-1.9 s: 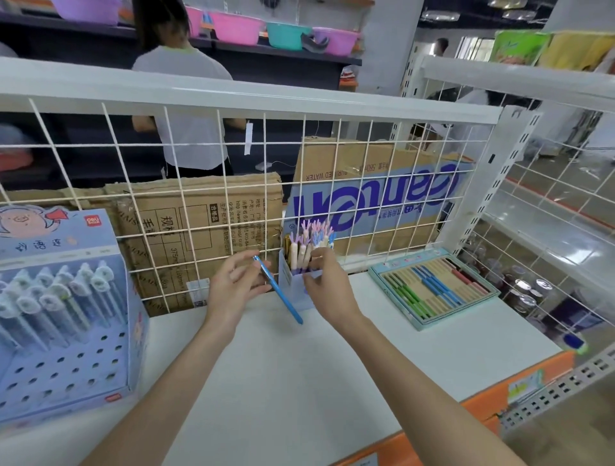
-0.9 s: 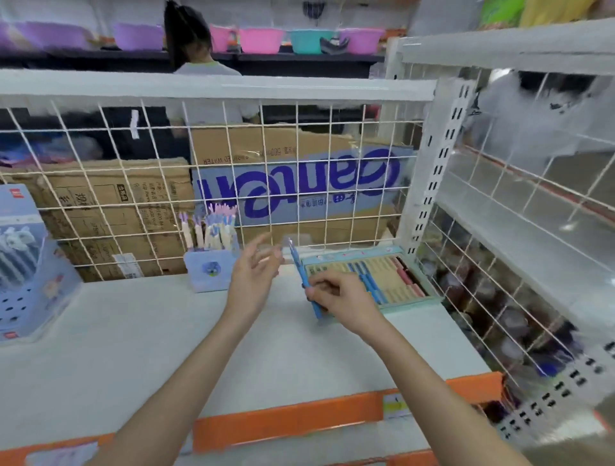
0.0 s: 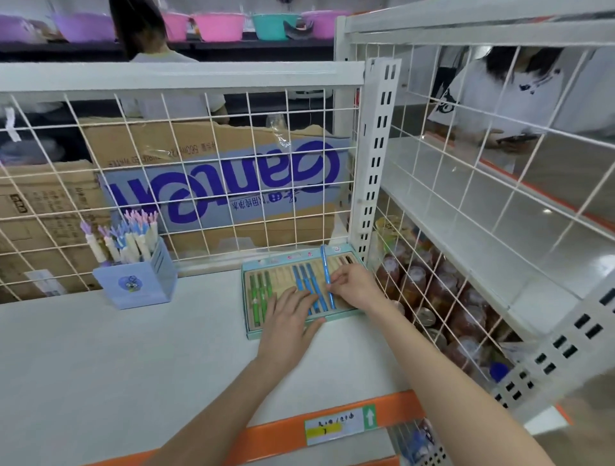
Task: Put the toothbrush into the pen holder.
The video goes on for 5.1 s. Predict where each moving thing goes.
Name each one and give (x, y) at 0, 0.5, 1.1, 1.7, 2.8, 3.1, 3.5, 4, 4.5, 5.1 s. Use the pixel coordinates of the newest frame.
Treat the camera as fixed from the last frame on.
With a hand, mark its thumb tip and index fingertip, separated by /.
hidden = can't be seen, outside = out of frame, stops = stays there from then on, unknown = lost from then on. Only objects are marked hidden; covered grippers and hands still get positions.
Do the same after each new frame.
blue pen: (328, 279) (324, 285) (324, 286) (325, 286) (306, 287) (306, 287) (306, 287) hidden hidden hidden
left hand: (322, 317)/(314, 306) (327, 307)/(321, 310) (328, 311)/(325, 310) (328, 313)/(329, 306) (100, 251)/(86, 229) (98, 257)/(84, 236) (52, 281)/(47, 255) outside outside outside
right hand: (326, 287)/(328, 283) (324, 281)/(326, 281) (335, 269)/(312, 258) (332, 269)/(313, 256) (100, 216)/(89, 203) (97, 215)/(90, 201) (63, 236)/(47, 223) outside outside outside

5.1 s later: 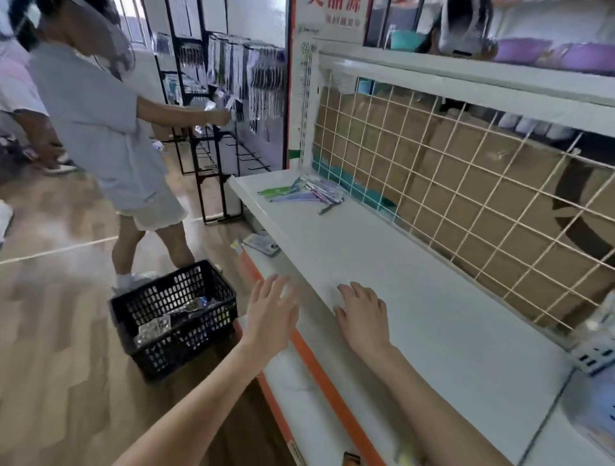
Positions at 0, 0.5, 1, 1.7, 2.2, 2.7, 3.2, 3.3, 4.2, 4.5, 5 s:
purple and white pen with a bunny top: hidden hidden hidden hidden (284, 187) (301, 193) (377, 256) (401, 280) outside outside outside
metallic bronze pen: (329, 208) (329, 208) (329, 208) (326, 212) (315, 214) (311, 221) (384, 298) (415, 330) outside outside hidden
left hand: (288, 316)/(297, 294) (277, 219)/(280, 207) (295, 187)/(298, 185) (287, 187)/(275, 182) (282, 193)/(285, 192) (297, 206)/(305, 189) (364, 274)/(385, 244) (387, 300)/(411, 268) outside outside outside
right hand: (340, 301)/(339, 285) (317, 226)/(318, 218) (320, 206)/(325, 202) (327, 212)/(334, 206) (307, 214)/(314, 211) (302, 224)/(312, 208) (377, 291)/(393, 280) (408, 325)/(425, 312) outside outside unknown

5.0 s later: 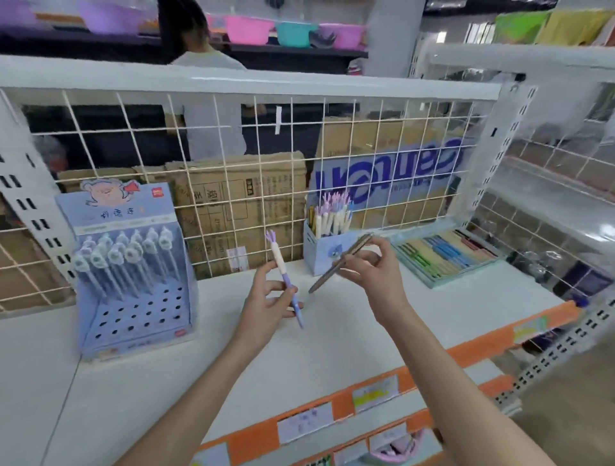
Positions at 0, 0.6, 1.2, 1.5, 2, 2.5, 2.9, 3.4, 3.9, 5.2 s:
purple and white pen with a bunny top: (285, 278) (295, 227) (305, 221) (306, 221) (301, 225) (300, 223) (301, 223) (299, 223) (301, 225) (301, 229)
metallic bronze pen: (339, 263) (338, 173) (325, 179) (323, 179) (324, 174) (326, 197) (325, 203) (326, 192) (324, 199) (320, 221)
left hand: (294, 287)/(285, 266) (302, 233)/(293, 215) (311, 228)/(304, 211) (312, 228)/(309, 211) (306, 232)/(301, 212) stops
right hand: (344, 259)/(357, 242) (343, 169)/(356, 142) (329, 175)/(330, 149) (325, 177)/(325, 153) (327, 170)/(327, 142) (326, 196)/(320, 176) (326, 192)/(322, 182) (329, 177)/(327, 168) (323, 185)/(321, 175) (325, 202)/(315, 210)

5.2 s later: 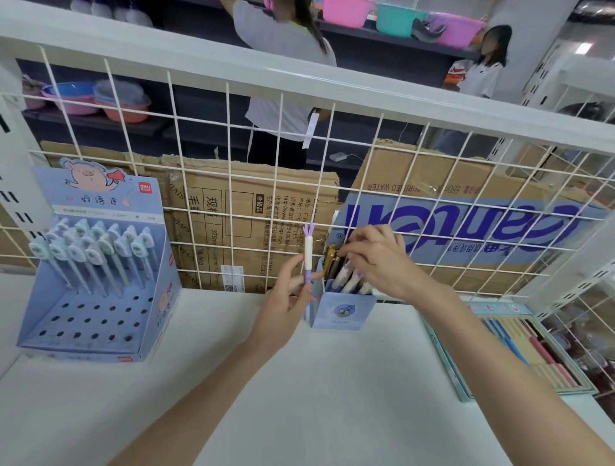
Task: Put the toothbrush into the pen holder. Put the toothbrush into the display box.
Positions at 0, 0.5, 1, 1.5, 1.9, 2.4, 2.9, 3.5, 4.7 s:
purple and white pen with a bunny top: (307, 273) (329, 280) (367, 262) (373, 270) (359, 265) (342, 273) hidden hidden hidden
left hand: (311, 285)/(311, 257) (325, 294)/(333, 264) (323, 303)/(326, 274) (315, 325)/(325, 294) (314, 329)/(325, 294) (308, 337)/(318, 297) (233, 373)/(229, 328) outside outside
right hand: (349, 248)/(336, 251) (344, 243)/(336, 216) (383, 231)/(387, 212) (388, 236)/(389, 225) (380, 236)/(381, 228) (363, 284)/(360, 254) (278, 346)/(275, 304) outside outside

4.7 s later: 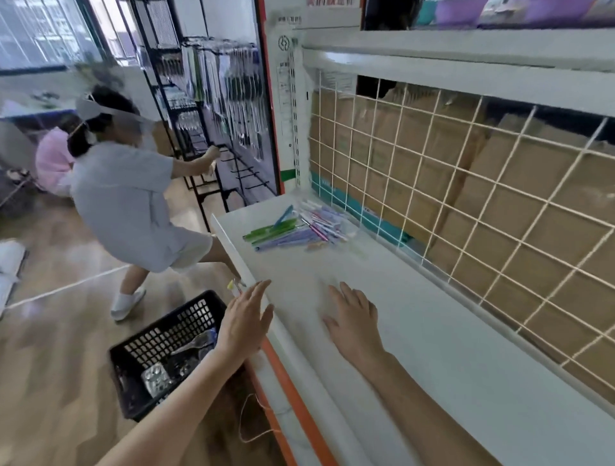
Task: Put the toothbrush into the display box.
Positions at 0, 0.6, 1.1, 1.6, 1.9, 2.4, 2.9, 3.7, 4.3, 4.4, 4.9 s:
pale green toothbrush-like pen with an oval top: hidden hidden (282, 240) (283, 241) (276, 241) (300, 245) (388, 315) outside outside outside outside
lavender toothbrush-like pen with an oval top: hidden hidden hidden hidden (317, 254) (333, 283) (429, 357) outside hidden hidden outside
left hand: (272, 302)/(269, 276) (267, 251)/(273, 246) (273, 243)/(277, 244) (274, 247)/(278, 248) (272, 244)/(273, 244) (297, 259)/(298, 257) (380, 335)/(384, 319) outside outside outside outside
right hand: (326, 308)/(330, 277) (281, 244)/(294, 228) (293, 249)/(297, 255) (325, 270)/(329, 256) (315, 272)/(316, 265) (324, 292)/(320, 276) (412, 367)/(422, 357) outside unknown

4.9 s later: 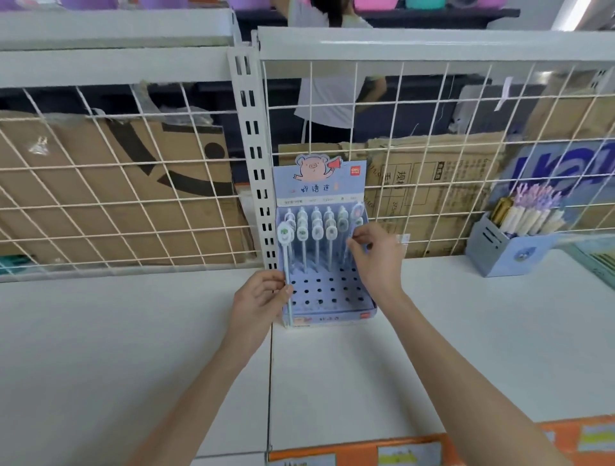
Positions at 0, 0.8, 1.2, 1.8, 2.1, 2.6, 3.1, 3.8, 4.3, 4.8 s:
pale green toothbrush-like pen with an oval top: (287, 273) (282, 272) (287, 276) (292, 277) (291, 278) (314, 280) (372, 247) (356, 243) (360, 243) (357, 250)
left hand: (291, 287)/(287, 278) (285, 283)/(281, 274) (291, 288)/(285, 278) (294, 293)/(290, 283) (293, 292)/(289, 282) (317, 296)/(312, 286) (346, 310)/(345, 278) (344, 315)/(345, 290) stops
right hand: (347, 240)/(350, 238) (350, 248)/(354, 248) (350, 248)/(353, 247) (347, 254)/(352, 252) (347, 253)/(353, 252) (321, 258)/(332, 229) (377, 228)/(379, 212) (362, 227)/(361, 214) (364, 230)/(362, 221) (362, 242)/(362, 235)

